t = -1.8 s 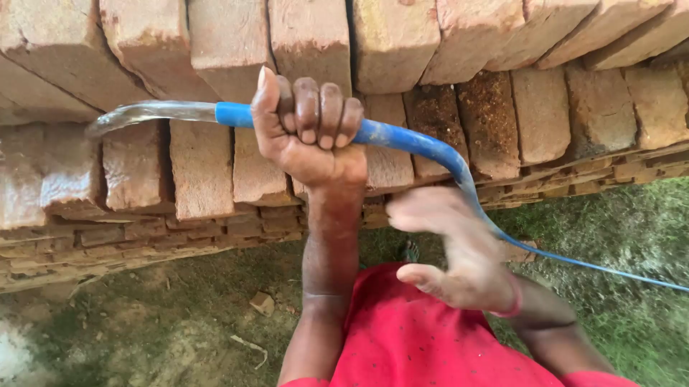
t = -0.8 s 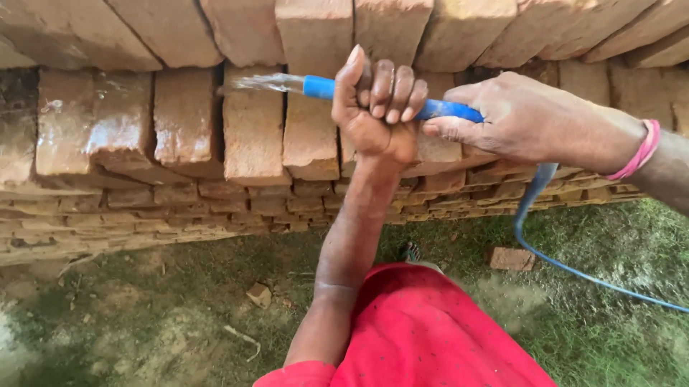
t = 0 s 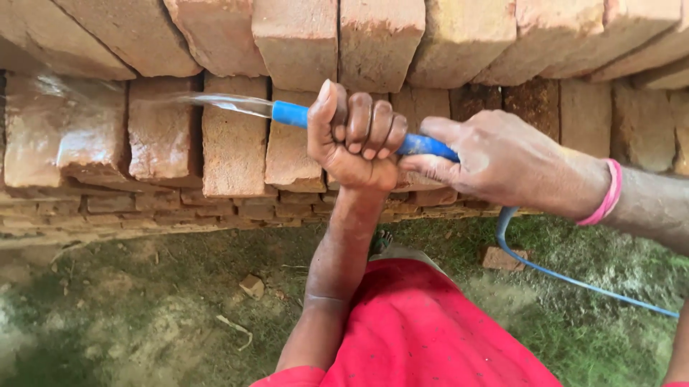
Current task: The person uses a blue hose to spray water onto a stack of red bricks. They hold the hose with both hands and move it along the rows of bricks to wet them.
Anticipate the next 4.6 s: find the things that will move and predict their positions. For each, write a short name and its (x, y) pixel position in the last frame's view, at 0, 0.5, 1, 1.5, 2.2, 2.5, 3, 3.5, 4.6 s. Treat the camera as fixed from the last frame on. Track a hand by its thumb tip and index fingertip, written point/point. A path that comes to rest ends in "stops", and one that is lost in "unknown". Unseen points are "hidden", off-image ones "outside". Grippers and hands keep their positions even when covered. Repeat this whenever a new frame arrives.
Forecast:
blue water hose: (425, 145) (439, 154) (454, 167) (492, 140) (464, 129) (494, 115) (455, 125) (465, 110) (420, 162)
left hand: (324, 91)/(336, 132) (333, 107)/(349, 149) (334, 121)/(360, 176) (316, 128)/(346, 180) (318, 99)/(346, 149) (357, 80)/(378, 142) (329, 77)/(352, 138) (342, 63)/(370, 124) (316, 114)/(329, 152)
right hand: (413, 171)/(440, 151) (432, 186)/(450, 155) (457, 186)/(464, 161) (499, 150)/(509, 156) (470, 135)/(491, 131) (498, 117)/(490, 115) (448, 140)/(472, 129) (449, 125)/(467, 118) (408, 188)/(437, 161)

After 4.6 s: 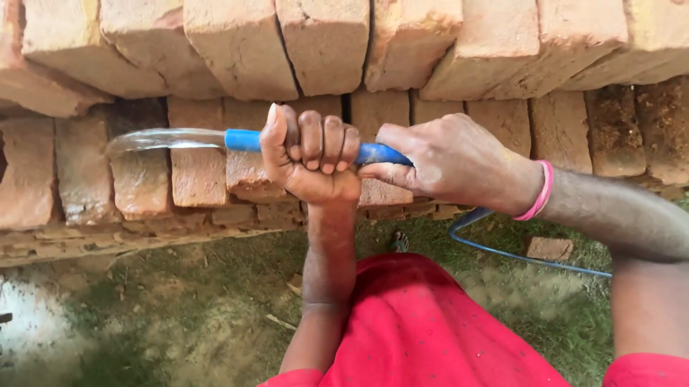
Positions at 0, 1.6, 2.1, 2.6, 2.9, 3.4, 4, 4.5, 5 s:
left hand: (274, 115)/(291, 150) (280, 118)/(297, 158) (280, 120)/(299, 159) (279, 121)/(298, 161) (279, 120)/(298, 159) (282, 118)/(301, 158) stops

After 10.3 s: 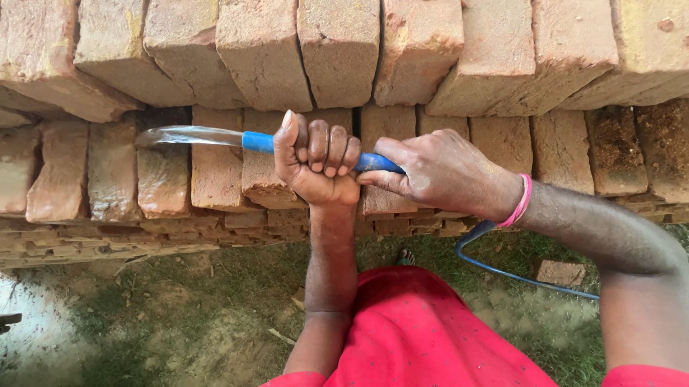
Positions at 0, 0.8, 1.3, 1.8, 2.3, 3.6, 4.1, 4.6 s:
blue water hose: (375, 162) (374, 162) (375, 161) (376, 161) (376, 159) (384, 122) (380, 123) (387, 126)

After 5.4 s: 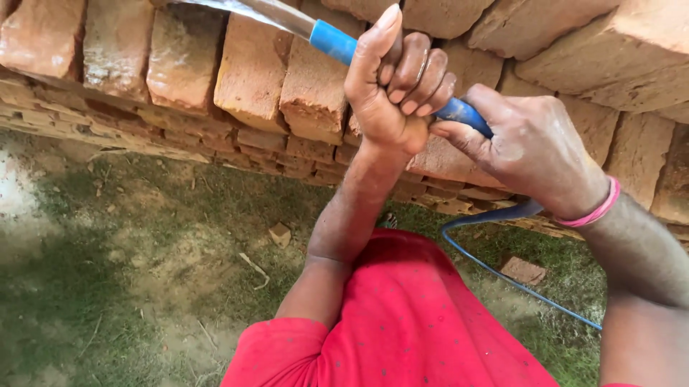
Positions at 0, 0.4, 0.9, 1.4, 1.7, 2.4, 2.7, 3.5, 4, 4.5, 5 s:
blue water hose: (463, 113) (462, 115) (461, 116) (458, 121) (467, 134) (444, 109) (430, 108) (413, 88) (457, 100) (467, 112) (467, 107)
left hand: (383, 21)/(378, 81) (385, 27)/(378, 87) (384, 27)/(378, 83) (382, 31)/(377, 86) (390, 35)/(382, 95) (357, 14)/(357, 92) (342, 10)/(346, 83) (340, 2)/(341, 49) (395, 14)/(382, 69) (402, 31)/(394, 86) (384, 10)/(379, 61)
right hand: (439, 135)/(478, 120) (439, 138)/(477, 121) (438, 140)/(477, 126) (436, 145)/(474, 131) (442, 153)/(476, 139) (424, 137)/(451, 115) (411, 133)/(443, 114) (397, 108)/(437, 103) (436, 126)/(456, 104) (443, 136)/(476, 117) (453, 107)/(495, 116)

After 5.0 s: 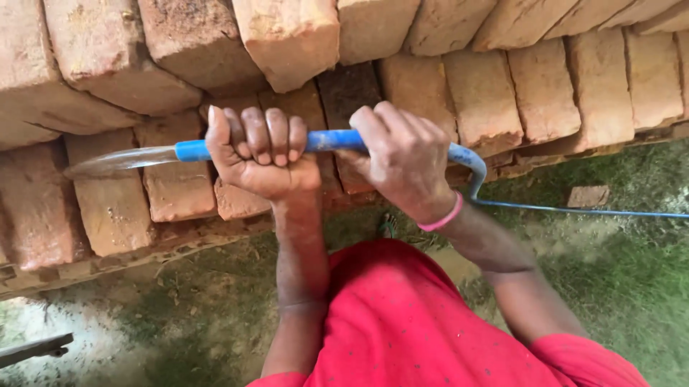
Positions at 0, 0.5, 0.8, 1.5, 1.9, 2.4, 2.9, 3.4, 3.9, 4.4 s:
blue water hose: (339, 140) (339, 145) (342, 148) (320, 155) (318, 160) (322, 165) stops
left hand: (212, 112)/(239, 150) (207, 127)/(240, 163) (193, 114)/(230, 156) (205, 123)/(238, 165) (207, 130)/(239, 171) (214, 132)/(243, 175) stops
right hand: (326, 147)/(369, 132) (335, 106)/(369, 142) (323, 203)/(332, 200) (441, 107)/(403, 147) (436, 107)/(398, 152) (437, 114)/(402, 158) (439, 119)/(403, 162) (437, 119)/(400, 163) stops

